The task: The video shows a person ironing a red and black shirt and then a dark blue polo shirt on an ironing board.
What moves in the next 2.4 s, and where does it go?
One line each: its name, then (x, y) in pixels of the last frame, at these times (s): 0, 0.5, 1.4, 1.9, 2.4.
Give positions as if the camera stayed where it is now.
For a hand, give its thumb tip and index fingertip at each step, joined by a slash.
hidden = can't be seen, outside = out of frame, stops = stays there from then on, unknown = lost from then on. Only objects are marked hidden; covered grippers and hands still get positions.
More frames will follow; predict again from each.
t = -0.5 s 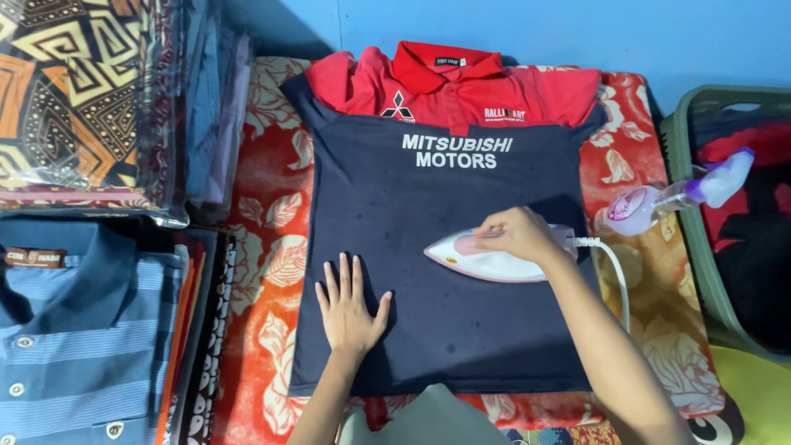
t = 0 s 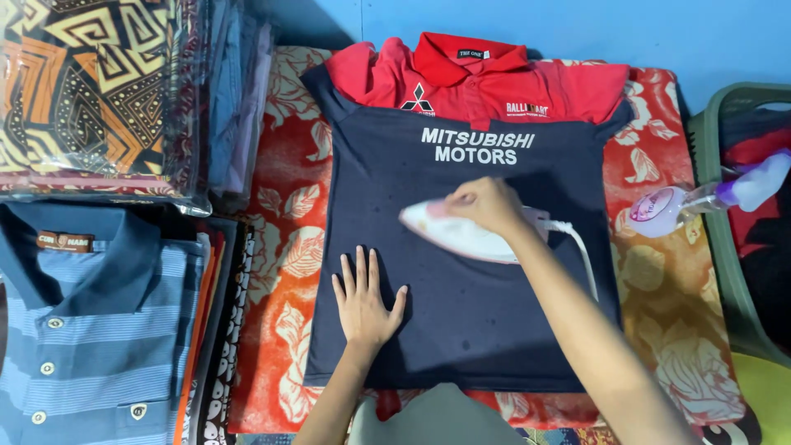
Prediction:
white and pink iron: (472, 231) (422, 220) (425, 213) (535, 240) (521, 333)
left hand: (405, 291)/(373, 254) (405, 291)/(373, 253) (404, 293)/(373, 254) (402, 292)/(372, 255) (352, 293)/(341, 256)
right hand: (447, 207)/(453, 199) (390, 197)/(397, 192) (389, 189)/(399, 181) (510, 203)/(519, 196) (495, 320)/(501, 306)

